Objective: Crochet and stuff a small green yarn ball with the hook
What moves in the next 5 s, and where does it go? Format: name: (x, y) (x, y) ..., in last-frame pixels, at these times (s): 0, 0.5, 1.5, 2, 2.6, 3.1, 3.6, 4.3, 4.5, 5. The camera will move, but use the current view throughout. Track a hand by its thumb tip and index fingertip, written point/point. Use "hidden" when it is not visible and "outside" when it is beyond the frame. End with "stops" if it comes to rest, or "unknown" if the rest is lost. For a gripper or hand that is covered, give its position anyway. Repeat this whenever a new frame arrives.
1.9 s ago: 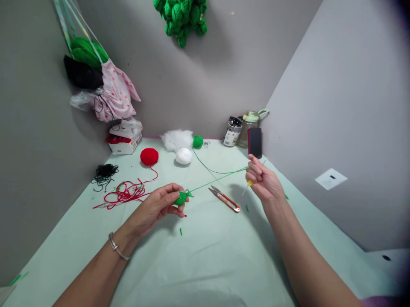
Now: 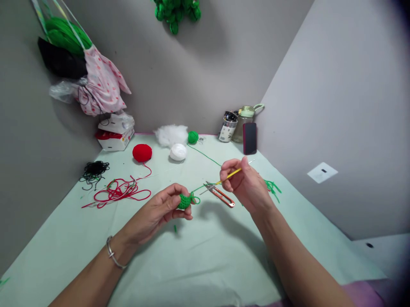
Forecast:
small green crocheted piece: (184, 202) (181, 199) (180, 196) (189, 200) (198, 197) (231, 217) (215, 226) (211, 206) (211, 207) (204, 211)
yellow-handled crochet hook: (231, 175) (224, 175) (218, 176) (212, 180) (217, 196) (242, 204) (228, 211) (238, 211) (238, 211) (236, 216)
left hand: (184, 195)/(186, 200) (182, 192)/(184, 195) (183, 195)/(180, 191) (192, 198)/(187, 194) (193, 191)/(189, 195) (174, 196)/(167, 225) (132, 164)/(145, 164) (207, 213)/(201, 184) (209, 216)/(202, 191) (203, 216)/(212, 189)
right hand: (242, 153)/(223, 170) (227, 172)/(215, 169) (230, 163)/(217, 175) (205, 183)/(201, 180) (200, 196)/(199, 190) (235, 205)/(233, 205) (219, 215)/(218, 214) (222, 204)/(218, 201) (223, 204)/(220, 202) (215, 205)/(211, 204)

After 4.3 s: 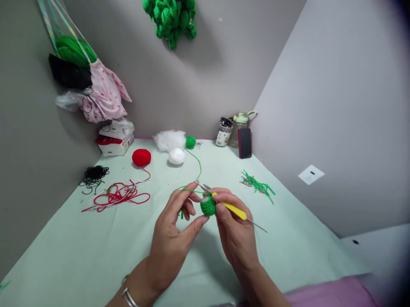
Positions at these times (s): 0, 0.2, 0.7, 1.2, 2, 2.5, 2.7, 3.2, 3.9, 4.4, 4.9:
small green crocheted piece: (208, 206) (207, 206) (201, 210) (201, 212) (200, 223) (198, 223) (198, 222) (201, 227) (201, 231) (197, 219) (201, 219)
yellow-handled crochet hook: (231, 209) (231, 209) (229, 214) (228, 212) (234, 223) (238, 240) (242, 252) (243, 206) (251, 216) (240, 272) (233, 275)
left hand: (204, 213)/(199, 186) (206, 215)/(199, 192) (200, 215)/(208, 190) (197, 216)/(210, 193) (205, 227)/(207, 215) (206, 231)/(191, 186) (208, 231)/(194, 188) (208, 235)/(200, 193) (204, 236)/(214, 217) (204, 224)/(198, 201) (201, 222)/(197, 198)
right hand: (217, 204)/(214, 201) (217, 203)/(216, 202) (211, 205)/(207, 204) (204, 215)/(209, 206) (211, 213)/(205, 209) (212, 223)/(206, 219) (215, 224)/(207, 220) (232, 207)/(222, 213) (230, 223)/(217, 229) (215, 238)/(198, 235) (211, 235)/(201, 225)

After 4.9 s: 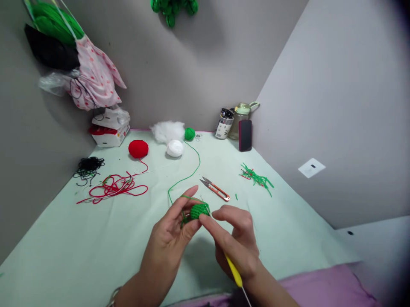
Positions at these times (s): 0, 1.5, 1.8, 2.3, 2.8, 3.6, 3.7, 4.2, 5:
small green crocheted piece: (200, 211) (197, 220) (201, 227) (200, 226) (199, 227) (202, 217) (204, 219) (205, 225) (201, 228)
yellow-handled crochet hook: (232, 267) (253, 213) (251, 204) (243, 202) (245, 209) (236, 278) (233, 280) (250, 282) (266, 243)
left hand: (200, 214)/(195, 189) (196, 217)/(204, 197) (203, 230)/(206, 202) (205, 232)/(211, 209) (203, 232)/(214, 215) (206, 221)/(205, 199) (206, 224)/(202, 198) (210, 231)/(203, 192) (204, 230)/(205, 192)
right hand: (210, 227)/(199, 218) (232, 210)/(224, 208) (233, 209)/(225, 213) (227, 209)/(216, 212) (225, 216)/(213, 222) (210, 227)/(200, 229) (210, 233)/(197, 240) (217, 239)/(206, 237) (233, 234)/(224, 228)

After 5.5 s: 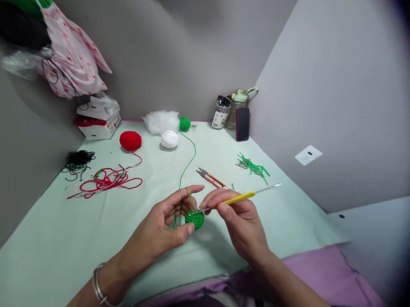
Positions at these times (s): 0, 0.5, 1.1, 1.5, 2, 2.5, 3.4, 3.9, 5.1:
small green crocheted piece: (195, 219) (196, 216) (197, 216) (197, 218) (193, 226) (198, 219) (203, 220) (196, 220) (194, 216)
yellow-handled crochet hook: (238, 199) (237, 202) (235, 194) (236, 193) (236, 193) (237, 220) (236, 210) (236, 194) (247, 267)
left hand: (198, 224)/(200, 188) (200, 215)/(197, 182) (202, 216)/(194, 178) (200, 218)/(197, 180) (192, 223)/(204, 191) (212, 229)/(203, 185) (205, 223)/(200, 185) (201, 225)/(201, 187) (202, 217)/(200, 188)
right hand: (219, 202)/(212, 206) (215, 204)/(208, 205) (218, 199)/(209, 201) (220, 198)/(211, 203) (226, 195)/(219, 201) (208, 214)/(199, 213) (212, 212)/(206, 211) (221, 200)/(213, 205) (207, 227)/(196, 228)

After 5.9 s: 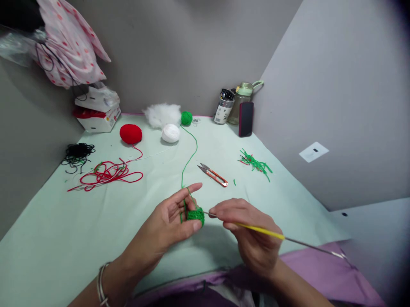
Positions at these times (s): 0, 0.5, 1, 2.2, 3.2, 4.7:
yellow-handled crochet hook: (258, 229) (233, 201) (244, 197) (241, 214) (242, 201) (242, 269)
left hand: (204, 221)/(202, 185) (203, 221)/(204, 186) (204, 221)/(204, 188) (214, 229)/(210, 193) (205, 223)/(206, 195) (204, 213)/(198, 190)
right hand: (225, 223)/(216, 220) (221, 206)/(211, 207) (223, 205)/(212, 208) (214, 215)/(204, 214) (221, 207)/(209, 215) (207, 226)/(196, 224)

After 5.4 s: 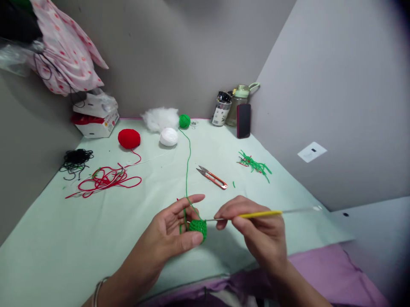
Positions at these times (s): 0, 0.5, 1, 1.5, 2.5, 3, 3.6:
small green crocheted piece: (198, 229) (205, 220) (205, 230) (199, 224) (193, 228) (190, 224) (193, 222)
yellow-handled crochet hook: (259, 215) (233, 263) (248, 209) (243, 204) (240, 202) (245, 265) (250, 279)
left hand: (204, 231)/(203, 197) (204, 221)/(203, 198) (206, 231)/(206, 204) (213, 233)/(206, 200) (208, 236)/(209, 201) (200, 225)/(203, 200) (198, 221)/(200, 201)
right hand: (231, 217)/(222, 217) (207, 226)/(195, 223) (228, 215)/(219, 218) (225, 209)/(217, 212) (220, 212)/(211, 219) (209, 235)/(193, 238) (212, 237)/(200, 233)

